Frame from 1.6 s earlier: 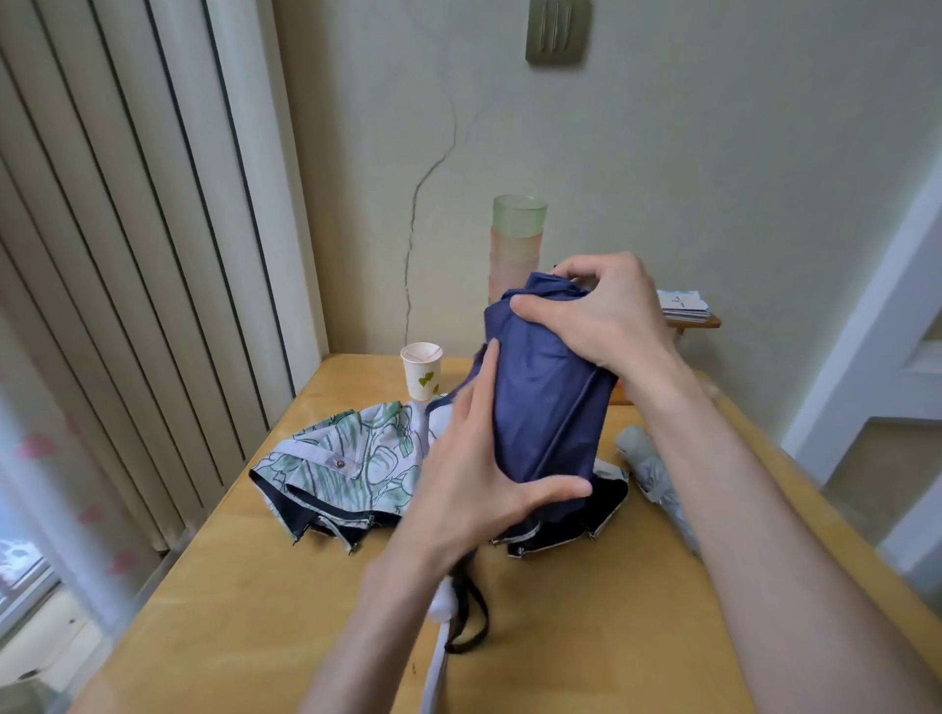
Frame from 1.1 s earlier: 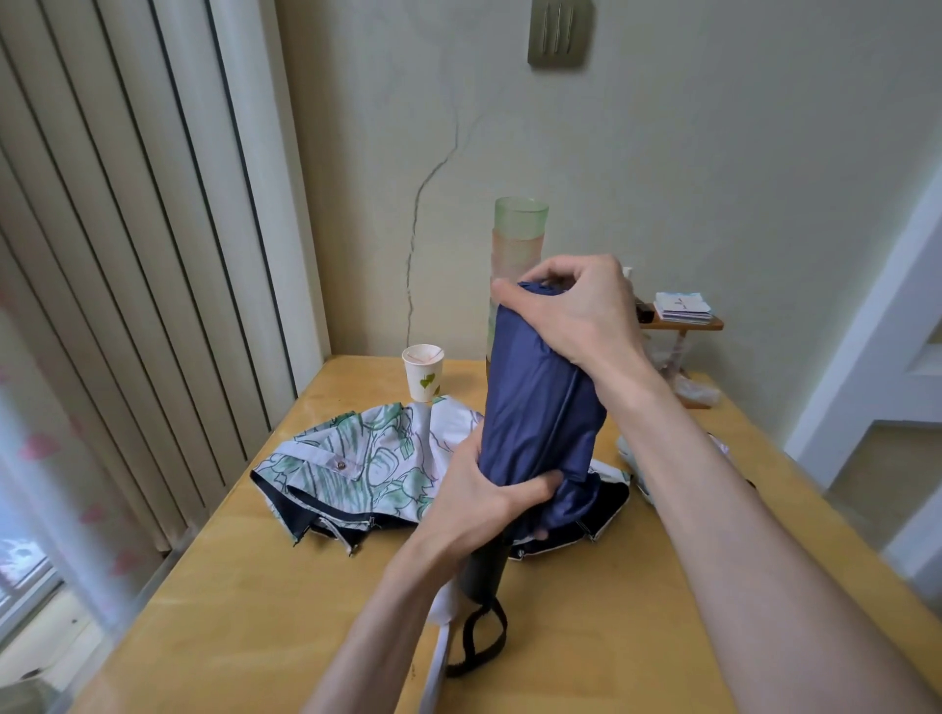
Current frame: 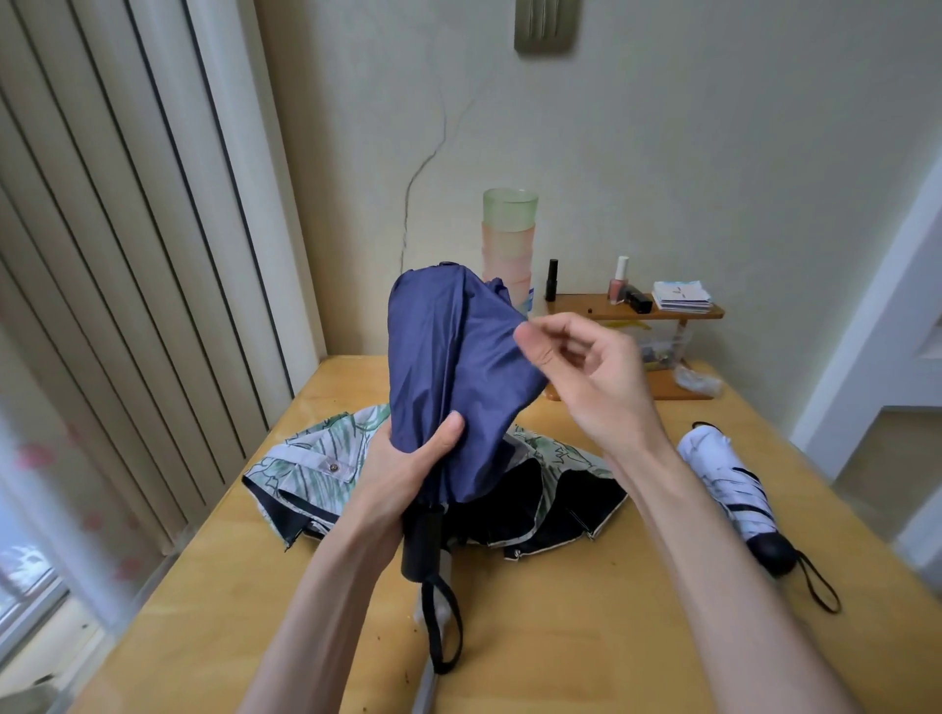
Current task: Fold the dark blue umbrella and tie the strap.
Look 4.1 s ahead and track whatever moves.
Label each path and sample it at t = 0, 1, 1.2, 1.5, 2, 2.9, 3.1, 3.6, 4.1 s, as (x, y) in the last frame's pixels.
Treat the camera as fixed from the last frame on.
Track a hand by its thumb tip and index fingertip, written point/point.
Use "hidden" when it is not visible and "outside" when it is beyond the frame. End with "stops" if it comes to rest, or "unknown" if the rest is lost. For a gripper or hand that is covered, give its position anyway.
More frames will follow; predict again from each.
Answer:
dark blue folding umbrella: (449, 395) (431, 377) (431, 375) (430, 371) (430, 372) (461, 415) (464, 417) (438, 420) (434, 404)
left hand: (469, 408)/(452, 401) (450, 390)/(444, 385) (445, 390)/(435, 380) (441, 394)/(424, 379) (443, 400)/(417, 380) (451, 482)/(431, 395) (456, 478)/(426, 393) (434, 464)/(393, 391) (431, 463)/(392, 396)
right hand: (519, 335)/(518, 335) (497, 423)/(514, 420) (566, 408)/(576, 414) (569, 405)/(574, 369) (596, 397)/(604, 358) (547, 411)/(549, 376) (541, 423)/(541, 415) (579, 425)/(594, 408) (590, 381)/(585, 366)

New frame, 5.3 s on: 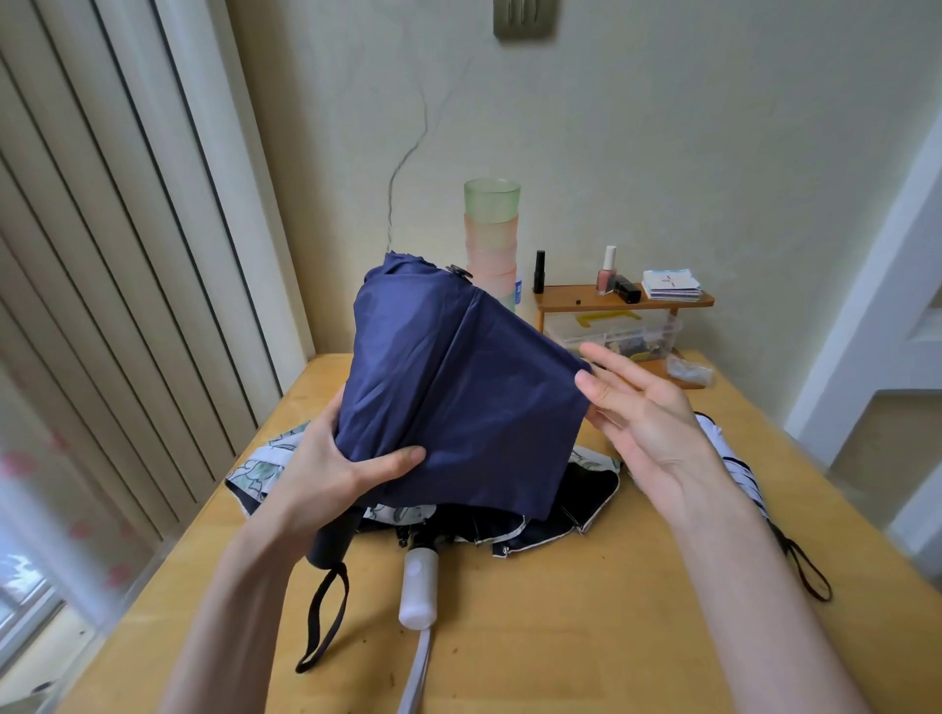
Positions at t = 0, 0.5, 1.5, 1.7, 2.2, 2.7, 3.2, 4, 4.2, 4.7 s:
dark blue folding umbrella: (430, 397) (423, 389) (408, 383) (413, 380) (448, 390) (432, 370) (441, 382) (443, 389) (446, 392) (457, 390)
left hand: (426, 459)/(387, 392) (433, 444)/(391, 389) (425, 414)/(385, 393) (431, 415)/(385, 389) (464, 464)/(451, 419) (486, 431)/(482, 457) (490, 432)/(463, 473) (485, 435)/(464, 447) (486, 438)/(464, 437) (498, 444)/(474, 476)
right hand: (578, 377)/(581, 345) (570, 359)/(567, 345) (546, 354)/(577, 407) (560, 351)/(559, 392) (505, 301)/(496, 322) (496, 233)/(497, 207) (458, 268)/(468, 246) (460, 271)/(489, 279) (457, 253)/(474, 286) (453, 243)/(471, 269)

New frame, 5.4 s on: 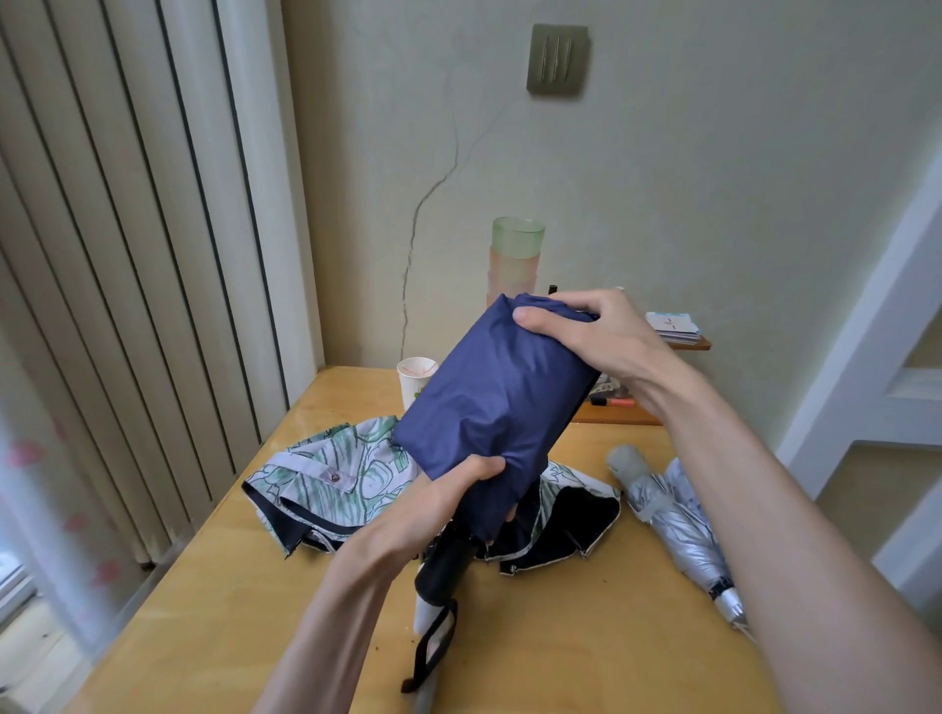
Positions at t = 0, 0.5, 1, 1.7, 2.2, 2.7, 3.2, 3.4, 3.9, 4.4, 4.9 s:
dark blue folding umbrella: (493, 415) (521, 396) (522, 413) (477, 412) (450, 405) (449, 401) (438, 394) (439, 397) (460, 397) (512, 425) (513, 426)
left hand: (505, 464)/(512, 492) (442, 389)/(415, 331) (544, 466)/(512, 413) (470, 420)/(470, 435) (457, 408)/(456, 416) (460, 411)/(434, 402) (451, 421)/(427, 399) (461, 431)/(440, 406) (476, 444)/(433, 399) (526, 480)/(482, 397) (522, 486)/(483, 403)
right hand: (517, 312)/(519, 312) (557, 291)/(565, 298) (502, 289)/(517, 309) (550, 365)/(560, 332) (528, 450)/(518, 403) (552, 430)/(559, 405) (563, 427)/(570, 403) (555, 437)/(557, 410) (570, 439)/(587, 359) (530, 429)/(552, 417) (536, 425)/(556, 418)

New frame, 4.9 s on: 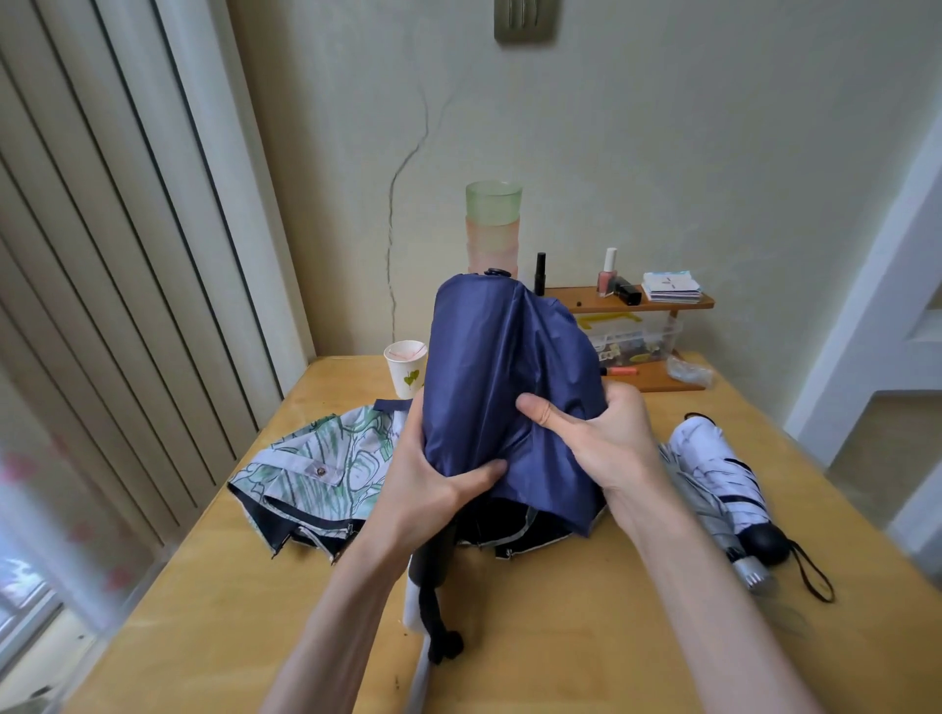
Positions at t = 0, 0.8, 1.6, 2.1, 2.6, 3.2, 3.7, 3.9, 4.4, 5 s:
dark blue folding umbrella: (493, 405) (477, 418) (452, 419) (471, 440) (438, 420) (404, 393) (425, 416) (423, 412) (419, 402) (430, 391)
left hand: (507, 468)/(460, 383) (476, 470)/(432, 369) (450, 451)/(414, 370) (469, 483)/(429, 378) (427, 453)/(392, 375) (404, 434)/(359, 361) (424, 461)/(379, 375) (424, 452)/(375, 372) (421, 442)/(377, 367) (428, 422)/(378, 354)
right hand: (515, 402)/(540, 394) (529, 391)/(546, 343) (557, 378)/(591, 396) (535, 365)/(543, 373) (539, 415)/(561, 432) (613, 387)/(595, 366) (549, 403)/(548, 409) (558, 408)/(559, 408) (548, 401)/(555, 367) (554, 368)/(550, 354)

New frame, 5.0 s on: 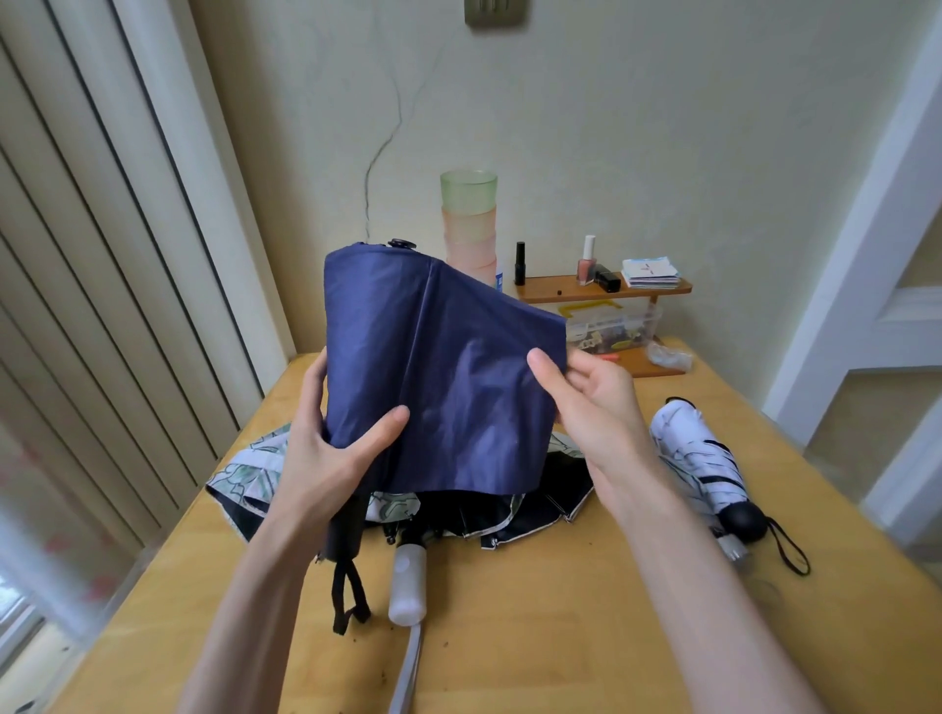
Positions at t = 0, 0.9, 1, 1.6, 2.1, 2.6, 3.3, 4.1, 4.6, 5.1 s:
left hand: (406, 415)/(353, 347) (399, 437)/(345, 340) (396, 439)/(346, 342) (391, 443)/(340, 346) (393, 437)/(340, 343) (404, 415)/(341, 339) (418, 413)/(345, 341) (401, 437)/(339, 341) (399, 426)/(328, 339) (397, 428)/(330, 338)
right hand: (532, 356)/(528, 342) (524, 381)/(523, 362) (516, 393)/(516, 377) (541, 396)/(546, 385) (552, 397)/(547, 370) (548, 347)/(542, 364) (560, 326)/(571, 368) (545, 382)/(555, 381) (551, 355)/(552, 356) (545, 354)/(550, 338)

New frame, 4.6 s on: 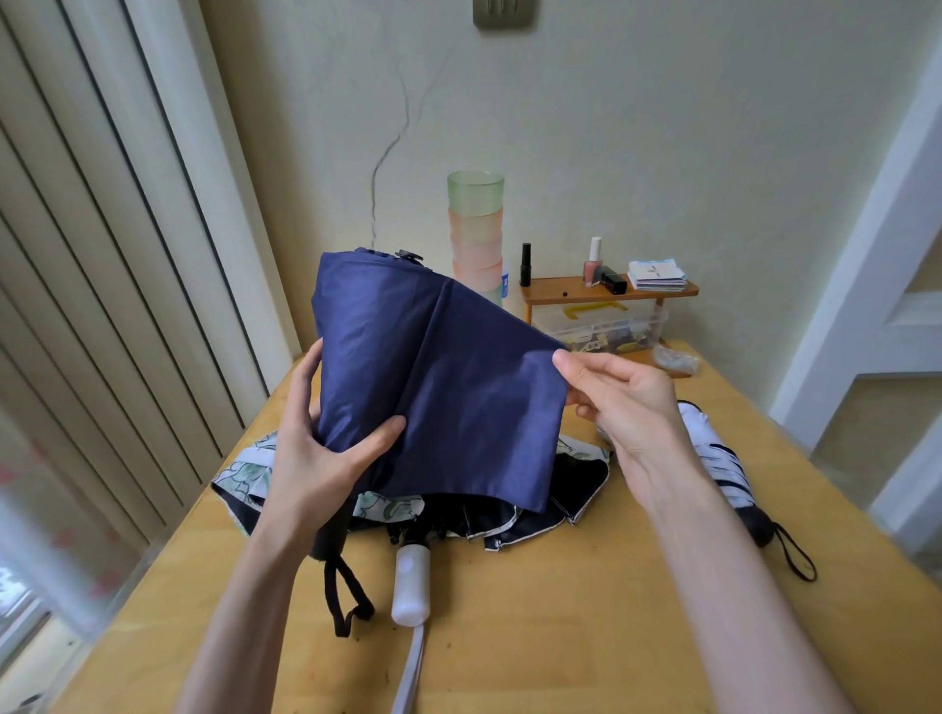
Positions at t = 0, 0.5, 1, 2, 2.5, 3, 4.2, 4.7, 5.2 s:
dark blue folding umbrella: (402, 387) (403, 387) (412, 397) (385, 385) (417, 397) (423, 401) (493, 364) (489, 384) (498, 394)
left hand: (404, 426)/(334, 339) (403, 428)/(336, 338) (410, 440)/(354, 342) (389, 427)/(319, 338) (431, 410)/(359, 354) (485, 471)/(478, 451) (383, 376)/(351, 329) (508, 442)/(456, 348) (531, 448)/(461, 359)
right hand: (557, 357)/(558, 358) (551, 356)/(557, 340) (552, 395)/(549, 395) (551, 371)/(560, 340) (544, 336)/(545, 361) (371, 297)/(378, 312) (510, 237)/(518, 243) (463, 269)/(472, 260) (474, 269)/(483, 287)

